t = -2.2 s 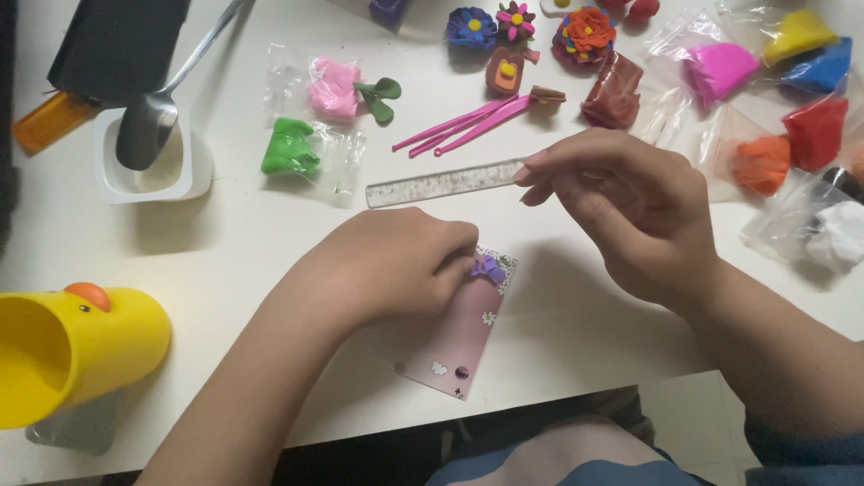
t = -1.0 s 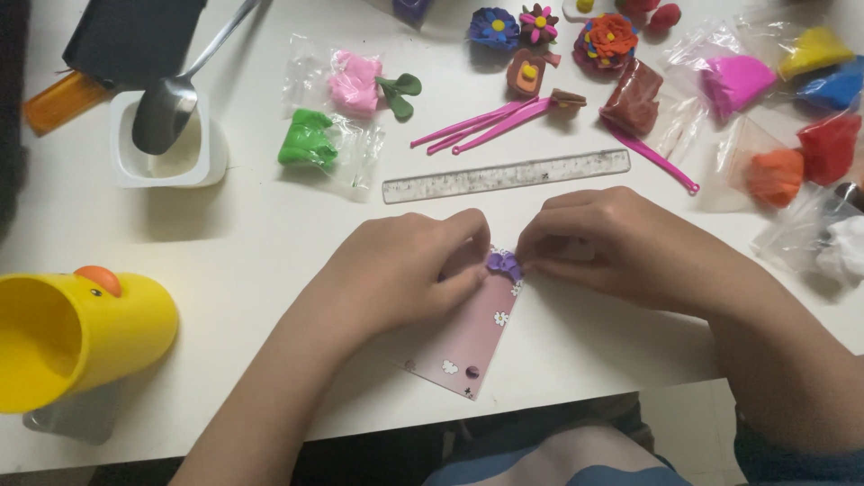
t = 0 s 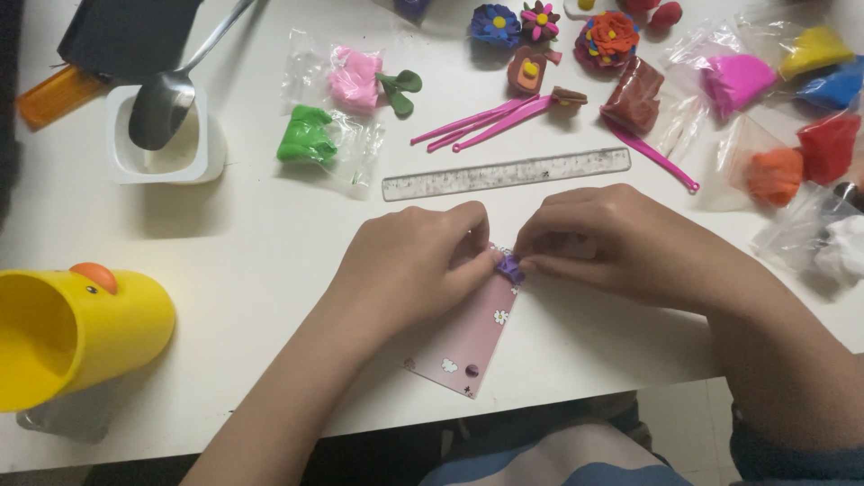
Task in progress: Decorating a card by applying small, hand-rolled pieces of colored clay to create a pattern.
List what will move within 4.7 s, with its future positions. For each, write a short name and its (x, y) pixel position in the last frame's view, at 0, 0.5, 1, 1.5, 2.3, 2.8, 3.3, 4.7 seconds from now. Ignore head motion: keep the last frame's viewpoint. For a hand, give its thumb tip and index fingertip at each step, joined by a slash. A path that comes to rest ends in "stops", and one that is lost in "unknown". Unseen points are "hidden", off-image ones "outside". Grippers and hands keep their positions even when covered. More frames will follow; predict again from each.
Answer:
purple clay flower: (509, 269) (510, 269) (510, 272) (505, 276) (509, 287) (513, 287) (514, 291) (483, 267)
left hand: (492, 259)/(472, 244) (499, 262)/(475, 245) (494, 286)/(474, 280) (487, 307)/(472, 326) (496, 314)/(473, 333) (495, 315)/(472, 336) (494, 314)/(471, 336) (429, 343)/(432, 257)
right hand: (536, 271)/(521, 251) (535, 281)/(526, 266) (532, 269)/(511, 247) (527, 287)/(506, 273) (521, 290)/(512, 275) (538, 294)/(510, 270) (525, 294)/(516, 275) (465, 355)/(457, 344)

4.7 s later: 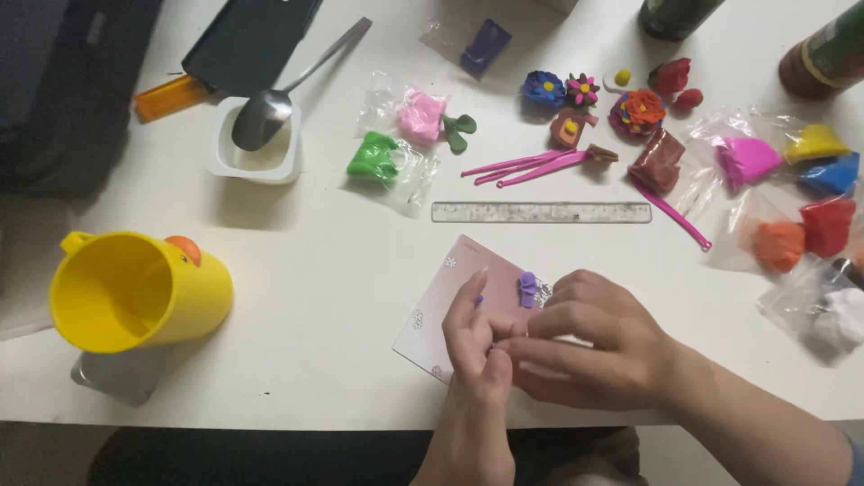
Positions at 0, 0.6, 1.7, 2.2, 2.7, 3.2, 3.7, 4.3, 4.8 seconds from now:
small purple clay petal: hidden (528, 251) hidden hidden hidden hidden (557, 237) hidden hidden
tiny purple clay bit: hidden hidden hidden hidden (502, 231) hidden hidden hidden (275, 140)
left hand: (488, 346)/(486, 281) (539, 256)/(529, 156) (525, 253)/(531, 170) (518, 232)/(517, 168) (508, 218)/(518, 167) (499, 205)/(504, 165) (505, 211)/(499, 162) (449, 158)/(467, 153) (240, 122)/(283, 131)
right hand: (512, 365)/(510, 351) (545, 267)/(538, 240) (608, 219)/(592, 216) (571, 234)/(556, 223) (568, 241)/(562, 233) (576, 235)/(568, 241) (562, 249)/(559, 213) (563, 242)/(552, 222) (598, 203)/(592, 209)

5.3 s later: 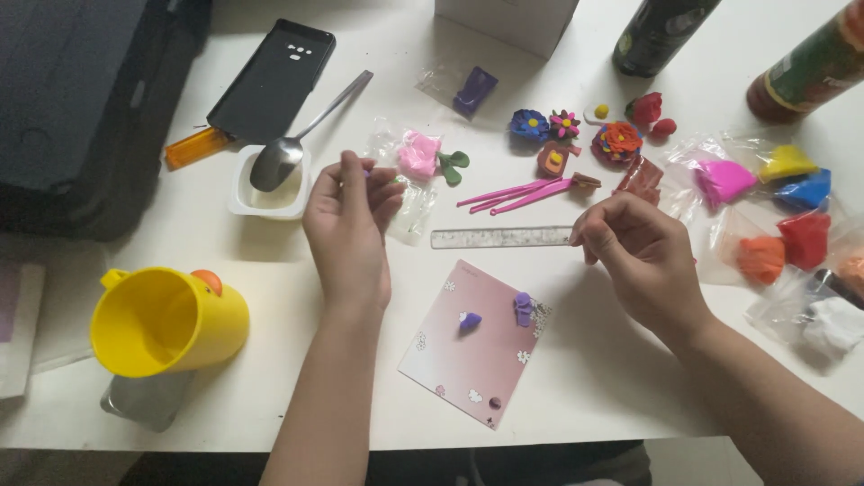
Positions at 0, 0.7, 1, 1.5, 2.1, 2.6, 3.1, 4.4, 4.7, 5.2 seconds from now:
small purple clay petal: hidden (614, 231) (613, 227) (612, 222) (611, 215) hidden hidden (565, 243) (566, 238) (567, 230)
tiny purple clay bit: (380, 201) (503, 243) (524, 256) hidden hidden hidden hidden hidden hidden hidden
left hand: (341, 156)/(367, 173) (504, 214)/(518, 203) (527, 231)/(532, 194) (539, 241)/(541, 195) (493, 218)/(507, 226) (473, 200)/(481, 246) (492, 210)/(499, 206) (511, 238)/(515, 242) (507, 236)/(517, 223) (492, 213)/(511, 229)
right hand: (589, 223)/(583, 234) (612, 223)/(577, 224) (563, 264)/(545, 248) (545, 269)/(532, 255) (617, 209)/(605, 217) (600, 234)/(583, 239) (589, 229)/(574, 225) (579, 237)/(572, 231) (576, 238)/(564, 225) (572, 241)/(560, 225)

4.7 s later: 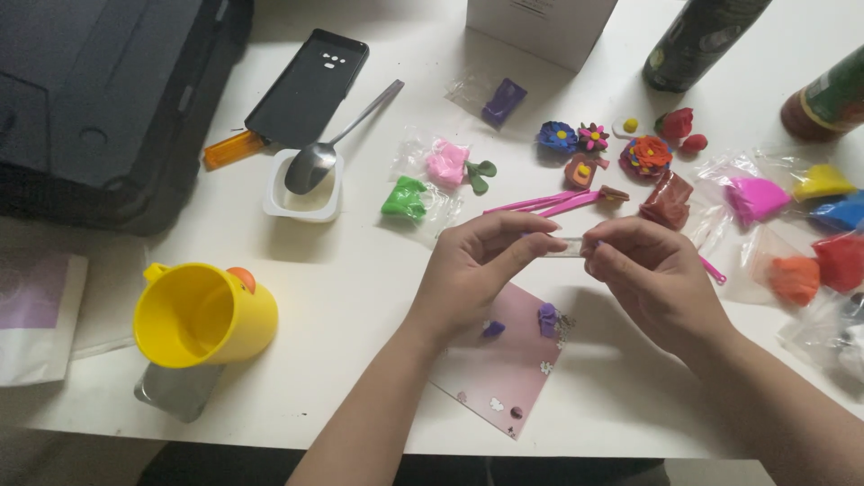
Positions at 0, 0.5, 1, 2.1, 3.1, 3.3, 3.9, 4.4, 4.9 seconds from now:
small purple clay petal: (597, 251) (598, 244) hidden (583, 237) (568, 252) (566, 251) (558, 256) (563, 242) (614, 241)
left hand: (542, 248)/(552, 235) (528, 224)/(545, 240) (529, 227)/(546, 241) (566, 273)/(557, 232) (574, 275)/(540, 248) (562, 261)/(530, 250) (572, 269)/(569, 258) (557, 251)/(567, 249) (559, 261)/(577, 252)
right hand: (609, 252)/(595, 238) (604, 254)/(591, 237) (599, 256)/(599, 263) (616, 246)/(591, 244) (637, 218)/(568, 255) (631, 220)/(568, 256) (600, 281)/(558, 261) (607, 267)/(565, 243) (630, 244)/(593, 231)

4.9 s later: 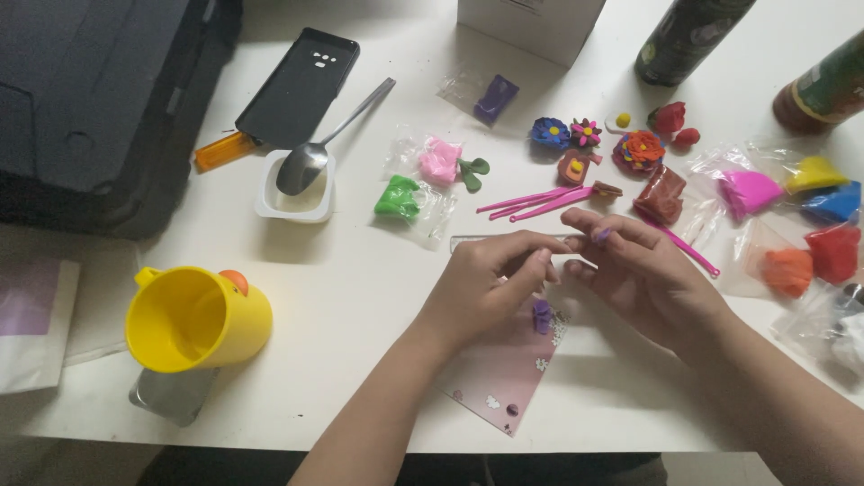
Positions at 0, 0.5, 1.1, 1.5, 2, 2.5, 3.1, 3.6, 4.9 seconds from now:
small purple clay petal: (602, 235) hidden hidden hidden hidden hidden hidden hidden (617, 330)
left hand: (546, 256)/(565, 247) (539, 253)/(556, 238) (548, 247)/(542, 260) (544, 242)/(538, 257) (536, 243)/(536, 224) (527, 232)/(530, 227) (526, 230)/(532, 230) (524, 227)/(532, 230) (572, 315)/(579, 333)
right hand: (618, 238)/(582, 225) (612, 254)/(606, 257) (628, 238)/(610, 245) (622, 216)/(576, 214) (614, 236)/(585, 243) (597, 250)/(589, 247) (585, 260)/(573, 255) (580, 271)/(576, 277) (631, 331)/(579, 278)

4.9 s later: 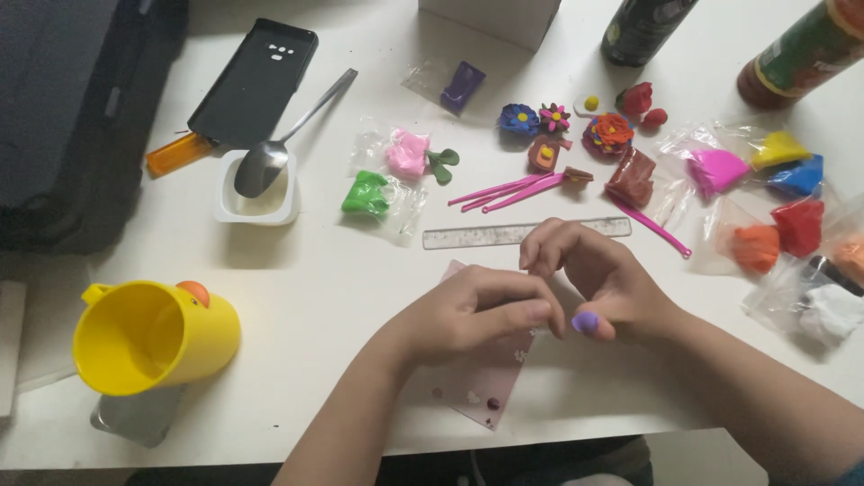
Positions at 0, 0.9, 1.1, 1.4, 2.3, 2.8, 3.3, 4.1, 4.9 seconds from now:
small purple clay petal: (585, 321) (564, 355) (560, 350) (542, 332) (541, 305) (539, 290) (535, 293) (539, 292) (529, 288)
left hand: (538, 308)/(548, 326) (551, 361)/(541, 377) (549, 359)/(540, 375) (536, 344)/(510, 356) (530, 316)/(522, 322) (531, 300)/(526, 309) (526, 289)/(529, 301) (532, 292)/(538, 302) (522, 291)/(514, 298)
right hand: (597, 323)/(545, 269) (563, 366)/(535, 299) (564, 364)/(534, 300) (578, 355)/(549, 307) (552, 308)/(541, 309) (541, 306)/(542, 274) (548, 298)/(549, 280) (547, 297)/(547, 277) (562, 291)/(554, 252)

